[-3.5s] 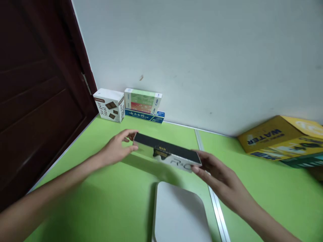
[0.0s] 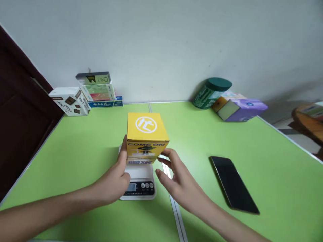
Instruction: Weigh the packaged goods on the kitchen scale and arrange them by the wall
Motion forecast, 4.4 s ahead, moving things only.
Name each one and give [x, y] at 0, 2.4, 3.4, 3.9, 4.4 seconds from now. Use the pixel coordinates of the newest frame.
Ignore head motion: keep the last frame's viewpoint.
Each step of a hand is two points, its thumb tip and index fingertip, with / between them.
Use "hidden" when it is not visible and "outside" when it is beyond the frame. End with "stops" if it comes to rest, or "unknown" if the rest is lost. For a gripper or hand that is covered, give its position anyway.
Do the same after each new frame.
yellow COME ON box: [146, 138] [95, 102] [92, 102] stops
left hand: [129, 174]/[130, 138] [102, 125]/[94, 110] [193, 183]/[198, 176] [211, 108]/[205, 93] [201, 103]/[201, 91]

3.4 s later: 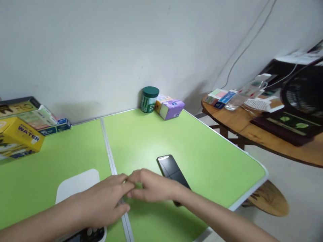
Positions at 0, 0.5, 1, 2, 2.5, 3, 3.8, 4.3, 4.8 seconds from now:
green lidded jar: [149, 99] [151, 100] [148, 102] [77, 183] [78, 183] [69, 147] [47, 132] [43, 133] [43, 133]
left hand: [128, 208]/[137, 194] [150, 115]/[144, 104] [144, 113]/[141, 102] [56, 231]/[54, 183] [41, 241]/[37, 200] unknown
right hand: [130, 199]/[129, 200] [151, 114]/[155, 106] [143, 114]/[150, 104] [61, 224]/[82, 174] [89, 210]/[100, 159] [54, 177]/[66, 154] [41, 144]/[55, 125] [55, 147]/[72, 134] [89, 181]/[95, 169]

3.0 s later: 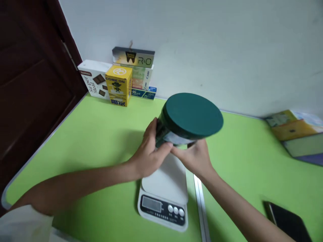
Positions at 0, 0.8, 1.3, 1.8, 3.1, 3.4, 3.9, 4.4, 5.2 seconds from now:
green lidded jar: [187, 122] [142, 89] stops
purple tissue pack: [308, 149] [308, 149] [308, 149] [308, 149] outside [303, 158] [183, 169] [174, 167] [180, 168]
right hand: [163, 143]/[174, 126] [132, 99]/[148, 86] [154, 110]/[162, 104] [185, 168]/[179, 153] outside outside [210, 229]/[210, 184] [200, 211]/[198, 182] [188, 197]/[190, 162]

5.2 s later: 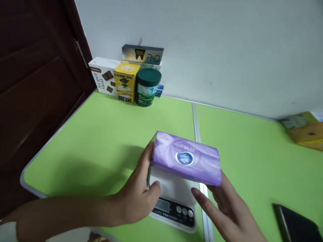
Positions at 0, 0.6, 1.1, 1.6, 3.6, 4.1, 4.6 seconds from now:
purple tissue pack: [185, 160] [107, 99] [104, 92] [102, 92] stops
orange and pastel soap multipack: [309, 134] hidden hidden hidden outside [289, 164] [188, 167]
left hand: [157, 181]/[151, 143] [101, 106]/[98, 97] [101, 100]/[90, 92] [106, 108]/[93, 97] unknown
right hand: [192, 187]/[195, 155] [111, 111]/[117, 91] unknown

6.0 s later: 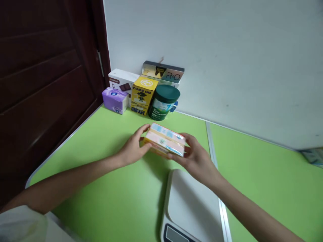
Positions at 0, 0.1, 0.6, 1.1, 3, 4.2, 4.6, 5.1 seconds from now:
orange and pastel soap multipack: [165, 141] [155, 132] [136, 110] [134, 109] hidden [135, 112] stops
small white and yellow soap box: [315, 157] [315, 157] hidden hidden outside [199, 201] [195, 195] [138, 108]
left hand: [151, 145]/[152, 124] [143, 137]/[142, 120] [133, 125]/[124, 109] [136, 128]/[124, 108] outside [177, 205]/[179, 168] [180, 200]/[188, 180] [130, 112]/[138, 103]
right hand: [167, 151]/[174, 136] [156, 141]/[165, 126] [139, 116]/[144, 105] [138, 116]/[145, 104] outside [229, 235]/[224, 201] [208, 207]/[205, 186] [145, 118]/[147, 109]

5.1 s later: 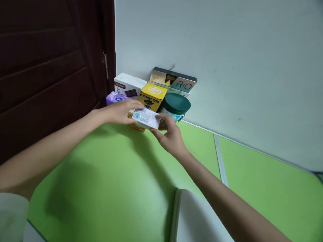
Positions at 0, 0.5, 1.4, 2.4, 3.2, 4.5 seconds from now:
small white and yellow soap box: [145, 118] [143, 109] hidden hidden [143, 108] [143, 108]
small white and grey soap box: outside outside outside outside [234, 221] [191, 206]
left hand: [136, 122]/[145, 112] [132, 111]/[140, 104] outside unknown
right hand: [152, 130]/[154, 119] [149, 119]/[148, 113] outside outside outside [212, 235]/[211, 212]

